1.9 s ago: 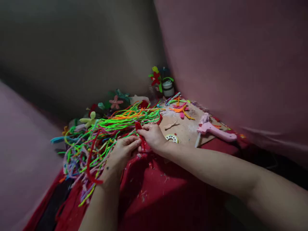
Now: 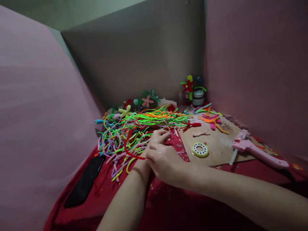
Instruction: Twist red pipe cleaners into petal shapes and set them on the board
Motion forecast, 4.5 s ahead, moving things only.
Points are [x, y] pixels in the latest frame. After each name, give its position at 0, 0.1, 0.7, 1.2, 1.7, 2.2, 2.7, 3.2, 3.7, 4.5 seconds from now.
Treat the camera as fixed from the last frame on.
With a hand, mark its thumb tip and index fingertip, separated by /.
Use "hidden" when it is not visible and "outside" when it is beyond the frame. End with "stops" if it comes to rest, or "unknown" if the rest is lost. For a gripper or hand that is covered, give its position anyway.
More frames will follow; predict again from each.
red pipe cleaner: hidden [140, 147] [161, 117] [173, 126] [169, 124] [156, 124] [156, 123] [159, 123] [159, 127] [158, 123]

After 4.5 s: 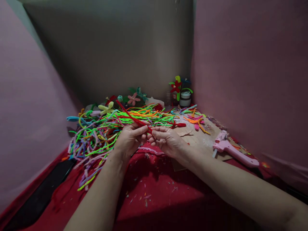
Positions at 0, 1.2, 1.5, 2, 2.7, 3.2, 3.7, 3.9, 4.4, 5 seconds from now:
red pipe cleaner: [139, 123] [144, 121] [143, 121] [140, 125] [143, 123] [146, 125] [150, 131] [150, 132] [151, 136] [151, 130]
left hand: [149, 128]/[148, 125] [154, 129]/[154, 129] [153, 128]/[152, 131] [144, 122]/[143, 126] [150, 125]/[148, 131] [153, 129]/[148, 137] [153, 136]/[154, 138] [153, 135]/[153, 138] [152, 141]/[151, 144] [152, 135]/[152, 129]
right hand: [151, 132]/[151, 131] [151, 134]/[155, 134] [150, 135]/[153, 135] [148, 140]/[151, 141] [151, 138]/[152, 141] [154, 136]/[154, 138] [152, 138]/[154, 140] [153, 139]/[154, 139] [153, 142]/[154, 145] [153, 133]/[153, 135]

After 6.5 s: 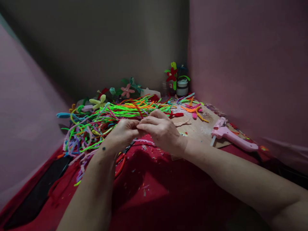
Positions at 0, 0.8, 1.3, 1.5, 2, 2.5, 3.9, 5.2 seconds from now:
red pipe cleaner: [141, 116] [146, 125] [146, 126] [147, 128] [150, 121] [149, 122] [149, 117] [153, 121]
left hand: [146, 134]/[145, 135] [147, 126]/[145, 126] [150, 123]/[146, 126] [151, 121]/[144, 127] [154, 127]/[149, 132] [152, 130]/[150, 129] [150, 119]/[151, 126] [155, 131]/[152, 125]
right hand: [143, 129]/[137, 131] [147, 129]/[148, 133] [147, 129]/[149, 132] [148, 125]/[151, 128] [150, 121]/[152, 123] [149, 123]/[152, 124] [151, 120]/[154, 121] [153, 121]/[157, 120]

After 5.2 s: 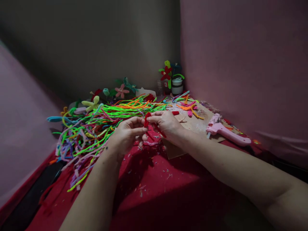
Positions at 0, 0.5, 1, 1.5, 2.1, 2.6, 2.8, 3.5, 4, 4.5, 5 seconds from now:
red pipe cleaner: [147, 120] [146, 119] [142, 116] [140, 117] [144, 115] [147, 119] [147, 119] [148, 120] [145, 117] [142, 122] [143, 124]
left hand: [150, 131]/[147, 124] [149, 127]/[145, 128] [141, 122]/[140, 122] [143, 124]/[141, 122] [145, 123]/[146, 120] [147, 124]/[148, 127] [147, 127]/[145, 131] [149, 128]/[147, 131] [149, 127]/[144, 134] [141, 124]/[140, 121] [141, 125]/[142, 126]
right hand: [148, 120]/[151, 120] [146, 120]/[150, 120] [144, 125]/[148, 127] [145, 112]/[149, 114] [143, 122]/[143, 127] [145, 113]/[147, 120] [145, 113]/[149, 118] [144, 116]/[148, 121] [142, 116]/[146, 121] [138, 128]/[146, 133] [142, 131]/[146, 136]

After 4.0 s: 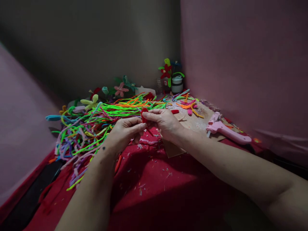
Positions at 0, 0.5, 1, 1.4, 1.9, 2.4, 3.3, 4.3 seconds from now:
red pipe cleaner: [145, 116] [142, 121] [142, 122] [142, 126] [143, 124] [140, 123] [146, 117] [143, 119]
left hand: [148, 126]/[144, 133] [140, 122]/[139, 119] [141, 124]/[142, 125] [140, 125]/[141, 129] [143, 124]/[142, 127] [140, 120]/[137, 125] [144, 124]/[146, 125] [140, 124]/[144, 125]
right hand: [142, 115]/[146, 119] [137, 126]/[145, 131] [142, 129]/[146, 134] [141, 133]/[145, 137] [143, 131]/[145, 135] [142, 127]/[143, 130] [147, 122]/[145, 124] [146, 123]/[142, 122]

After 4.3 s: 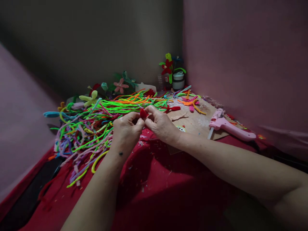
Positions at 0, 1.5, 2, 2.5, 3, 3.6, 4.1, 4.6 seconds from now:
red pipe cleaner: [143, 115] [147, 114] [145, 110] [144, 116] [144, 120] [147, 114] [153, 107] [151, 108]
left hand: [141, 120]/[145, 121] [145, 120]/[146, 120] [148, 116]/[146, 118] [144, 115]/[143, 113] [143, 115]/[142, 118] [140, 122]/[143, 125] [134, 112]/[131, 113] [153, 119]/[151, 120]
right hand: [147, 119]/[142, 118] [149, 117]/[150, 120] [145, 113]/[147, 118] [140, 120]/[145, 126] [140, 124]/[147, 131] [146, 118]/[151, 124] [149, 109]/[152, 113] [147, 112]/[149, 117]

